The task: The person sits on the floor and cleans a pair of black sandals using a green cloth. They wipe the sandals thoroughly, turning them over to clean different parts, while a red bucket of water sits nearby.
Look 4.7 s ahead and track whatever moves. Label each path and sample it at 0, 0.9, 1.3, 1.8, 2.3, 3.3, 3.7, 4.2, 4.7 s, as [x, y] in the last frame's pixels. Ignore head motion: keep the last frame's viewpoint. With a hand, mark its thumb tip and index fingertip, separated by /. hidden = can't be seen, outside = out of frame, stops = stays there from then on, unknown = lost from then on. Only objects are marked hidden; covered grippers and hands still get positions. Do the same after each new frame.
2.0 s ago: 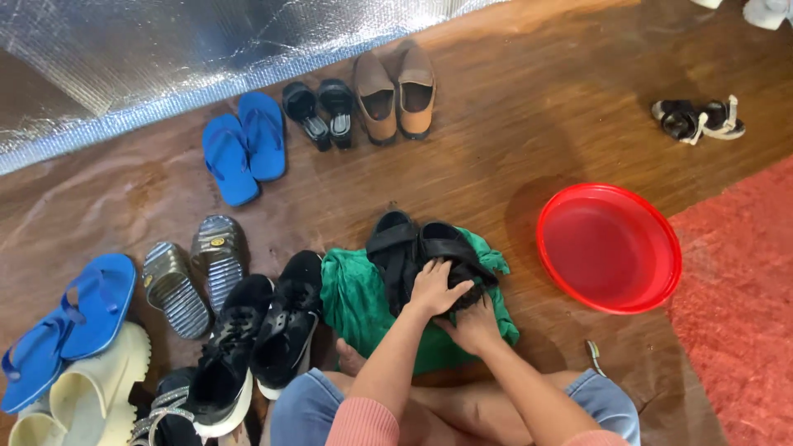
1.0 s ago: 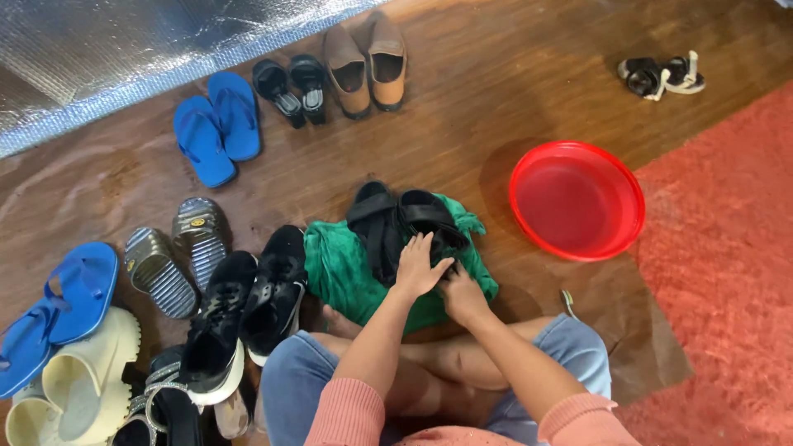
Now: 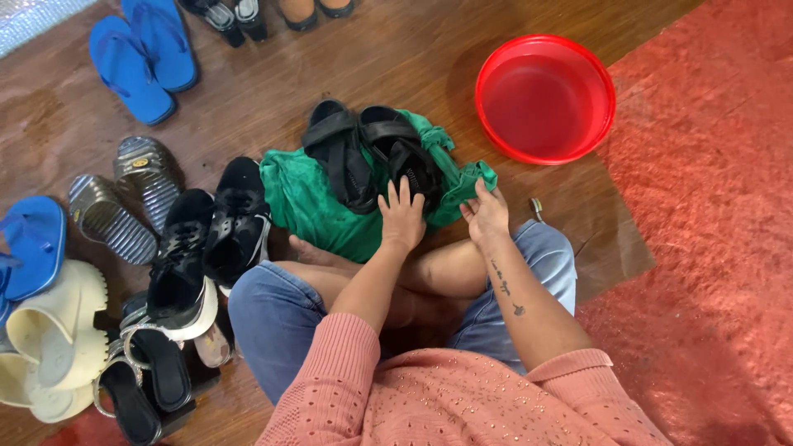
black strap sandal: [400, 157] [390, 148] [370, 182] [344, 179] [354, 179] [353, 174] [362, 168] [375, 174] [371, 176]
green cloth: [369, 208] [371, 202] [378, 202] [358, 195] [353, 201] [348, 195] [350, 199] [361, 202] [357, 199]
left hand: [418, 216]/[418, 201] [419, 192]/[396, 167] [349, 182]/[342, 169] [336, 177]/[328, 158] [355, 184]/[345, 160] [357, 178]/[349, 158] [379, 185]/[353, 151] [378, 191]/[352, 156] [368, 186]/[343, 156]
right hand: [477, 178]/[481, 182] [475, 175]/[478, 179] [470, 170]/[473, 175] [338, 184]/[346, 154] [378, 169]/[395, 158] [369, 199]/[378, 168] [398, 180]/[402, 163] [423, 171]/[426, 185] [415, 161]/[421, 166]

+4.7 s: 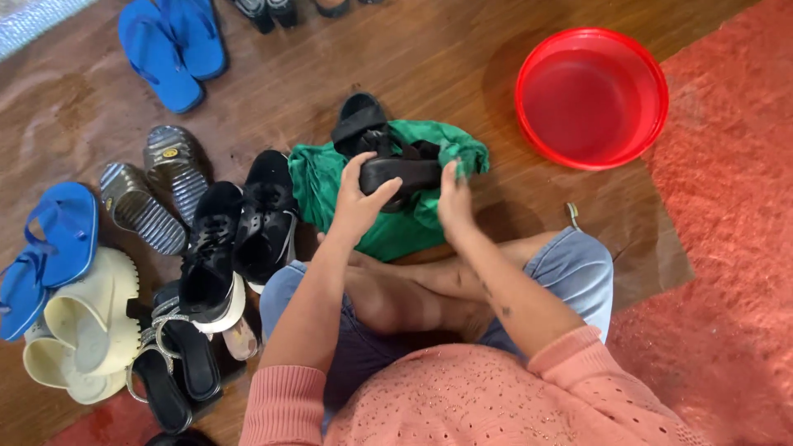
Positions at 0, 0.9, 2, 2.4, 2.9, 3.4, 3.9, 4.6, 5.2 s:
black strap sandal: [403, 175] [401, 176] [382, 179] [409, 196] [403, 185] [396, 177] [404, 179] [409, 186] [413, 187]
left hand: [400, 185]/[374, 153] [401, 186]/[380, 158] [399, 198]/[371, 174] [419, 223]/[393, 189] [412, 204]/[380, 179] [395, 192]/[367, 182] [403, 202]/[371, 178] [413, 213]/[383, 182] [422, 220]/[391, 191]
right hand: [448, 159]/[452, 162] [439, 153]/[451, 158] [425, 219]/[428, 188] [452, 193]/[443, 193] [438, 193]/[445, 184] [438, 201]/[454, 177] [450, 158]/[453, 177] [448, 175]/[455, 189] [454, 164]/[461, 184]

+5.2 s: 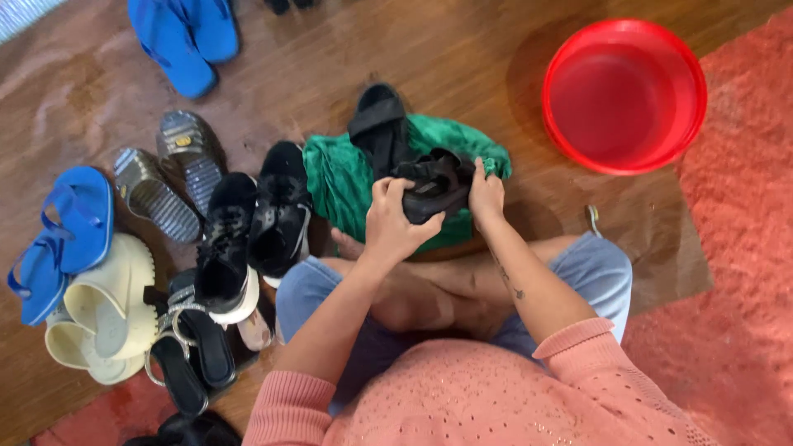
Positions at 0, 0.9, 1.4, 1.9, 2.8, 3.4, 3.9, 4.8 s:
black strap sandal: [435, 185] [435, 191] [459, 193] [421, 177] [433, 200] stops
green cloth: [401, 183] [403, 190] [421, 191] [416, 194] [404, 179] stops
left hand: [443, 219]/[412, 188] [433, 229]/[392, 178] [420, 221]/[453, 160] [400, 183]/[378, 139] [425, 214]/[421, 168] [423, 218]/[417, 170] [423, 214]/[416, 166] [427, 219]/[424, 169]
right hand: [476, 160]/[481, 179] [489, 181]/[486, 199] [565, 175]/[542, 179] [533, 173]/[528, 177] [454, 177]/[462, 148] [463, 167]/[476, 171] [470, 154]/[486, 156] [462, 170]/[473, 147]

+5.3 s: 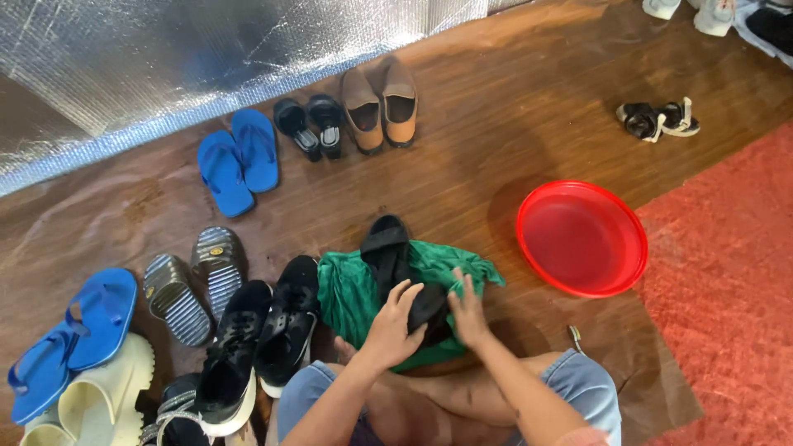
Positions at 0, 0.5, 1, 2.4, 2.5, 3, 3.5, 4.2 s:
black strap sandal: [428, 308] [432, 308] [434, 317] [436, 313] [441, 314] [439, 314] [446, 308] [428, 314]
left hand: [423, 325]/[423, 286] [424, 326]/[423, 285] [435, 325]/[427, 288] [437, 328]/[433, 291] [440, 330]/[436, 294] [438, 329]/[433, 292] [433, 339]/[441, 301] [428, 330]/[425, 292]
right hand: [451, 293]/[456, 269] [455, 273]/[463, 263] [447, 273]/[452, 265] [456, 291]/[458, 276] [465, 272]/[468, 279] [461, 270]/[468, 271] [474, 273]/[473, 283] [444, 292]/[446, 278]

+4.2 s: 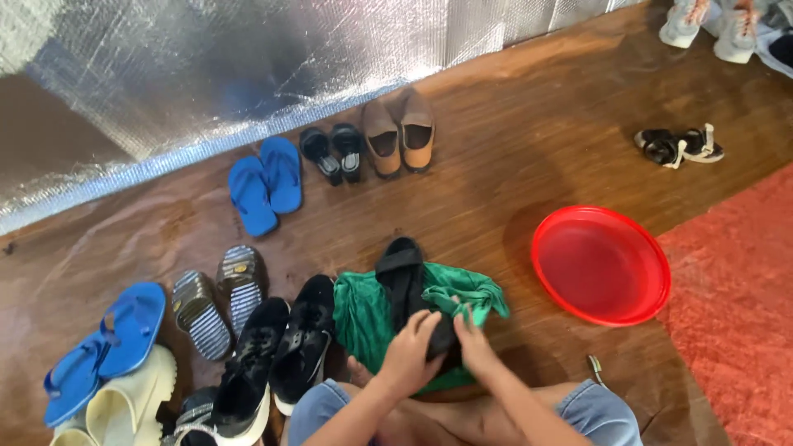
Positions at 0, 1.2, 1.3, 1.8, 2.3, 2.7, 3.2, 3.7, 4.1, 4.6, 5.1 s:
black strap sandal: [441, 337] [440, 331] [444, 330] [448, 324] [453, 321] [453, 317] [447, 321] [454, 318] [452, 315] [448, 320] [446, 320]
green cloth: [415, 321] [416, 314] [415, 314] [412, 317] [425, 309] [426, 302] [425, 309] [411, 329] [414, 322] [411, 316] [405, 318]
left hand: [441, 353]/[438, 315] [438, 350]/[436, 307] [438, 348]/[437, 307] [435, 344]/[433, 304] [453, 344]/[446, 302] [452, 336]/[444, 296] [447, 335]/[425, 304] [469, 326]/[454, 287] [461, 322]/[444, 284] stops
right hand: [458, 316]/[461, 302] [461, 312]/[471, 291] [469, 305]/[479, 289] [469, 282]/[478, 298] [483, 297]/[486, 300] [486, 288]/[486, 290] [489, 314]/[494, 316] [470, 316]/[476, 286] [480, 307]/[467, 297] [473, 301]/[462, 301] [467, 307]/[454, 303]

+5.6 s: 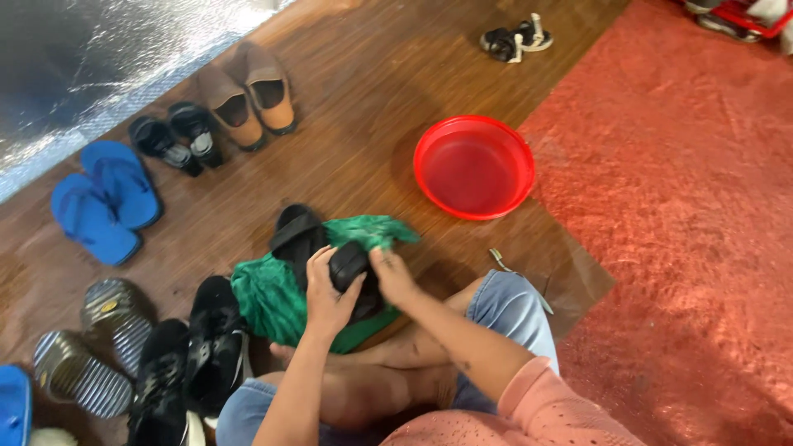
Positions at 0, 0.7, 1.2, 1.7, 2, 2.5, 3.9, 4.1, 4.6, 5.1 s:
black strap sandal: [354, 275] [345, 272] [337, 271] [340, 273] [352, 274] [354, 277] [351, 270] [350, 272] [339, 274] [331, 263]
green cloth: [321, 284] [320, 281] [317, 283] [321, 284] [321, 282] [321, 284] [323, 285] [324, 284] [325, 283] [340, 283]
left hand: [364, 277]/[336, 250] [352, 274]/[322, 248] [348, 276]/[318, 250] [351, 273]/[319, 249] [359, 272]/[327, 247] [359, 277]/[329, 250] [354, 268]/[320, 245] [353, 270]/[319, 246] [338, 262]/[301, 246] [309, 247]/[283, 241]
right hand: [370, 244]/[359, 256] [355, 259]/[349, 250] [341, 280]/[346, 244] [348, 297]/[354, 253] [371, 263]/[385, 254] [369, 258]/[377, 261] [353, 289]/[360, 268] [352, 330]/[374, 301] [353, 326]/[371, 277] [388, 285]/[395, 275]

